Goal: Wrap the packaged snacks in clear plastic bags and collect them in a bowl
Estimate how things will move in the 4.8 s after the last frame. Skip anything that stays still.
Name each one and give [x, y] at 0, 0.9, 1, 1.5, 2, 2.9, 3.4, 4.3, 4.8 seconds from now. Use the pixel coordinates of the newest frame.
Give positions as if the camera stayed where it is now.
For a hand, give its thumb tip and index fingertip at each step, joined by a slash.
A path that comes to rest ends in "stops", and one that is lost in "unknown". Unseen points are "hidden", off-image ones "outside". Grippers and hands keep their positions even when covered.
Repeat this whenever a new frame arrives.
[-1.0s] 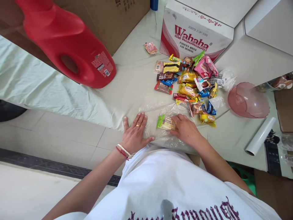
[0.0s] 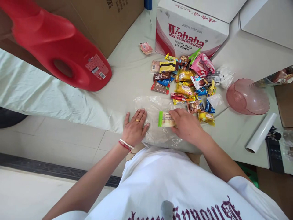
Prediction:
green-edged cracker packet: [169, 119] [164, 123] [165, 122] [160, 124] [160, 124] [162, 123] [160, 124] [159, 124] [163, 120]
clear plastic bag: [161, 121] [159, 120] [159, 120] [158, 121] [154, 118] [159, 120] [161, 123] [160, 124] [166, 120]
left hand: [149, 123]/[149, 112] [145, 142]/[151, 140] [146, 143]/[150, 141] [135, 133]/[137, 133] [116, 127]/[113, 123] [154, 126]/[159, 122] [143, 122]/[144, 115] [139, 126]/[137, 125] [157, 124]/[162, 121]
right hand: [173, 125]/[170, 114] [170, 131]/[162, 118] [174, 140]/[169, 124] [182, 127]/[179, 130] [179, 112]/[178, 111] [159, 108]/[158, 109] [164, 131]/[153, 129] [160, 137]/[154, 133] [169, 131]/[164, 128]

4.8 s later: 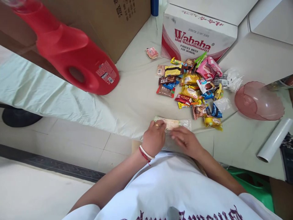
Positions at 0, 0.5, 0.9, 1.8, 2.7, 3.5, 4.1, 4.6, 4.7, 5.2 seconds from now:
green-edged cracker packet: [168, 125] [169, 125] [163, 123] [170, 121] hidden [249, 102] stops
clear plastic bag: [172, 125] [171, 126] [164, 123] [170, 121] hidden [249, 102] stops
clear plastic bag: [223, 105] [223, 105] [223, 105] [223, 105] [223, 105] [205, 126] [196, 126] [192, 128] [192, 127] [195, 129]
left hand: [163, 128]/[168, 126] [164, 126]/[165, 126] [162, 125]/[158, 118] [167, 124]/[163, 117] [148, 127]/[148, 123] [195, 137]/[192, 126] [186, 132]/[185, 133] [192, 133]/[188, 138] [190, 134]/[186, 138] [178, 125]/[176, 128]
right hand: [174, 136]/[169, 133] [182, 125]/[182, 126] [169, 126]/[166, 126] [175, 123]/[174, 114] unknown

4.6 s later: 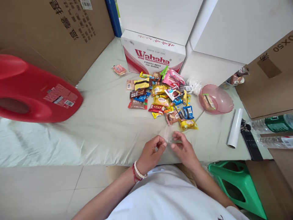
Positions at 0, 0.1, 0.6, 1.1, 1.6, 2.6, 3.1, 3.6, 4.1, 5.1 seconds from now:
clear plastic bag: [167, 135] [167, 134] [170, 136] [162, 136] [163, 133] [164, 138] [157, 136] [147, 139] [145, 139] [147, 142]
left hand: [166, 141]/[164, 146] [165, 142]/[162, 147] [151, 136]/[150, 139] [150, 136]/[157, 136] [137, 124]/[142, 124] [156, 138]/[153, 144] [134, 129]/[131, 135] [114, 128]/[112, 133] [111, 135]/[109, 132] [117, 139]/[125, 137]
right hand: [173, 141]/[174, 135] [169, 139]/[171, 137] [190, 138]/[190, 141] [171, 137]/[170, 134] [174, 129]/[175, 133] [176, 129]/[177, 132] [184, 128]/[185, 131] [173, 130]/[173, 132] [174, 130]/[173, 129] [172, 130]/[172, 129]

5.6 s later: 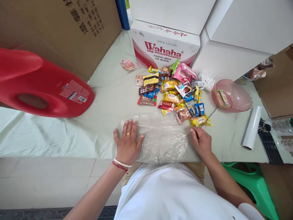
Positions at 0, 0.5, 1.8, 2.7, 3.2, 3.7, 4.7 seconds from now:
brown snack packet: [183, 115] [194, 106] [148, 139] [150, 137] stops
clear plastic bag: [160, 139] [156, 137] [151, 137] [147, 134] [147, 132] [144, 131] [148, 138]
left hand: [141, 134]/[136, 120] [143, 136]/[138, 123] [125, 148]/[124, 135] [119, 144]/[121, 137] [125, 143]/[126, 144] [138, 150]/[146, 142] [124, 134]/[121, 128]
right hand: [191, 129]/[189, 127] [196, 106]/[195, 99] [152, 143]/[144, 133] [168, 130]/[169, 133] [166, 125]/[168, 127] [150, 117]/[147, 112] [159, 143]/[144, 144]

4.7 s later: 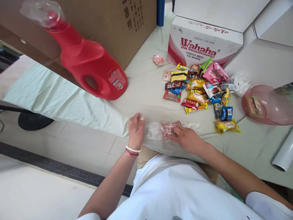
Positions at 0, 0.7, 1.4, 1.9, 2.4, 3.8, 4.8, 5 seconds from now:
brown snack packet: [171, 130] [176, 128] [169, 126] [241, 110] [265, 105] [275, 107] stops
clear plastic bag: [169, 130] [178, 128] [169, 126] [242, 110] [265, 105] [275, 107] stops
left hand: [150, 122]/[147, 116] [171, 131]/[175, 128] [172, 132]/[169, 122] [169, 129]/[165, 119] [155, 129]/[155, 127] [205, 132]/[199, 135] [204, 132]/[197, 134] [202, 133]/[196, 135]
right hand: [178, 137]/[165, 135] [187, 130]/[185, 123] [173, 134]/[171, 126] [251, 113]/[254, 108] [268, 102]/[274, 104] [208, 133]/[205, 133] [204, 139]/[202, 139] [204, 134]/[202, 135]

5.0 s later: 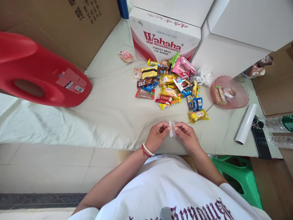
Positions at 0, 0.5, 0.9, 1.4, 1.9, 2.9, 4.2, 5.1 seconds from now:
clear plastic bag: [172, 128] [178, 127] [175, 131] [174, 129] [168, 128] [171, 112] [162, 130] [165, 125]
left hand: [172, 127]/[169, 130] [153, 125]/[150, 127] [181, 133]/[176, 130] [167, 121]/[165, 125] [153, 117]/[154, 121] [160, 129]/[158, 135] [150, 116]/[144, 116] [161, 124]/[158, 129]
right hand: [176, 127]/[175, 129] [189, 122]/[190, 123] [180, 127]/[181, 126] [186, 124]/[187, 125] [173, 132]/[171, 128] [181, 113]/[183, 114] [171, 123]/[174, 123] [171, 123]/[172, 120]

